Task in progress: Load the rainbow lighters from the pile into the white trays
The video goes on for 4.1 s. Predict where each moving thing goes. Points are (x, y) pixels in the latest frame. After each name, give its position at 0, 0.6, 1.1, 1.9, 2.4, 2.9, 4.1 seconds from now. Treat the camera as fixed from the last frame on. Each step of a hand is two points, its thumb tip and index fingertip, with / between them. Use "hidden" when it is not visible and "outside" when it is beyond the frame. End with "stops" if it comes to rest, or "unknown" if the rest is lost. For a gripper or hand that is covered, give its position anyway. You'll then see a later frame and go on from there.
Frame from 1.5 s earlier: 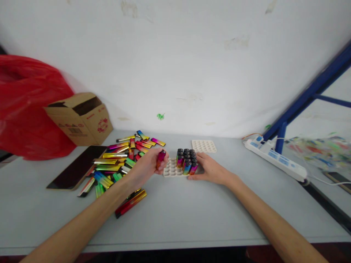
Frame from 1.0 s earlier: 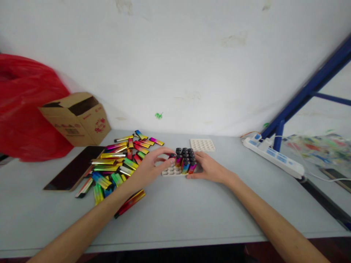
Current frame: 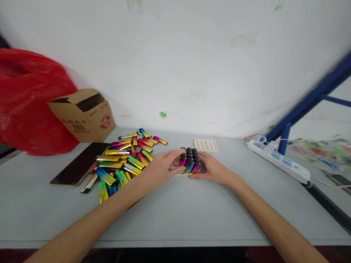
magenta and gold lighter: (160, 140) (163, 141) (161, 135) (168, 155) (163, 152) (167, 150) (183, 163)
left hand: (183, 165)/(185, 153) (161, 143)/(165, 143) (166, 138)/(165, 134) (177, 144)/(171, 160) (175, 152)/(164, 160) (177, 150)/(171, 155) (184, 169)/(189, 152)

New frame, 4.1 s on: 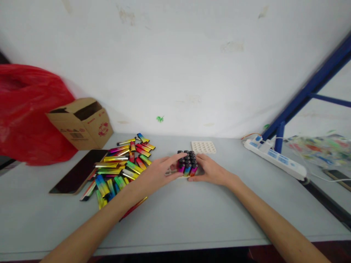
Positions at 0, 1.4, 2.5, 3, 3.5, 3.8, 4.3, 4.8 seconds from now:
blue and gold lighter: (143, 138) (160, 145) (162, 159) (157, 156) (164, 155) (172, 157) stops
left hand: (182, 172)/(186, 156) (167, 145)/(169, 139) (169, 148)/(170, 162) (163, 150)/(159, 162) (170, 153)/(169, 154) (175, 158)/(176, 155) (174, 159)/(177, 155) (150, 171)/(154, 168)

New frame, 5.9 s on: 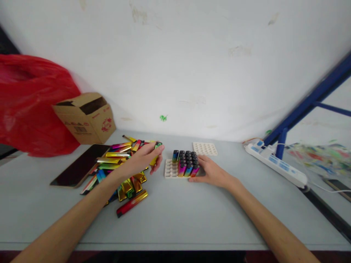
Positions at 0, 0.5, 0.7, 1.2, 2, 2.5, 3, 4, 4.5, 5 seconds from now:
green and gold lighter: (157, 151) (159, 153) (158, 153) (165, 152) (175, 160) (176, 157) stops
left hand: (167, 147)/(161, 158) (163, 147)/(160, 159) (161, 148)/(159, 158) (170, 155)/(167, 155) (176, 163)/(179, 159) (161, 148)/(160, 144) unknown

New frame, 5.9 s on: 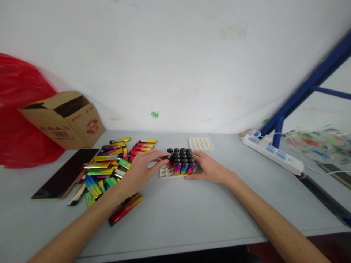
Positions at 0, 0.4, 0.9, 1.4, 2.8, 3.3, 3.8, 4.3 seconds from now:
silver and gold lighter: hidden hidden hidden hidden (155, 158) (153, 162) (155, 161) (166, 165)
left hand: (168, 160)/(171, 157) (168, 164)/(168, 156) (149, 155)/(147, 154) (109, 159)/(112, 156) (159, 150)/(163, 159) (157, 151)/(153, 167) (158, 148)/(160, 162) (169, 162)/(171, 160)

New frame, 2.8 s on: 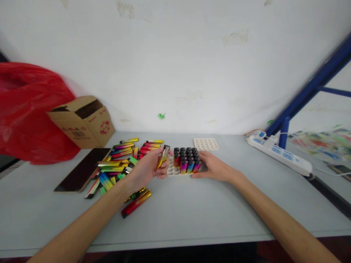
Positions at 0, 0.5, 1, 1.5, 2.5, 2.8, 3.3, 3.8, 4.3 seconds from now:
silver and gold lighter: (163, 156) (161, 160) (163, 158) (173, 163) (177, 164) stops
red and gold lighter: (146, 151) (146, 151) (146, 151) (146, 151) (146, 151) (146, 151) (150, 155) (150, 148) (160, 155)
left hand: (167, 149)/(170, 157) (165, 149)/(161, 164) (166, 147)/(168, 160) (176, 159)/(178, 158) (173, 164)/(175, 148) (150, 149)/(151, 147) (151, 157)/(153, 156) (154, 147)/(152, 147) (170, 152)/(166, 162)

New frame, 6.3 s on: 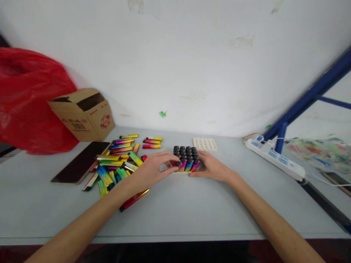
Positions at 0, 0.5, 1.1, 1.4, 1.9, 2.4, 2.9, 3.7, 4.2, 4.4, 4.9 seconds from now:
red and gold lighter: (152, 142) (152, 142) (151, 141) (150, 140) (161, 149) (162, 157) (159, 154) (164, 147) (170, 152) stops
left hand: (178, 167)/(180, 164) (177, 169)/(173, 162) (150, 142)/(151, 142) (151, 142)/(150, 139) (168, 146)/(168, 146) (168, 146)/(173, 157) (163, 146)/(169, 152) (171, 146)/(170, 144) (174, 153)/(174, 149) (170, 154)/(172, 146) (150, 144)/(154, 141)

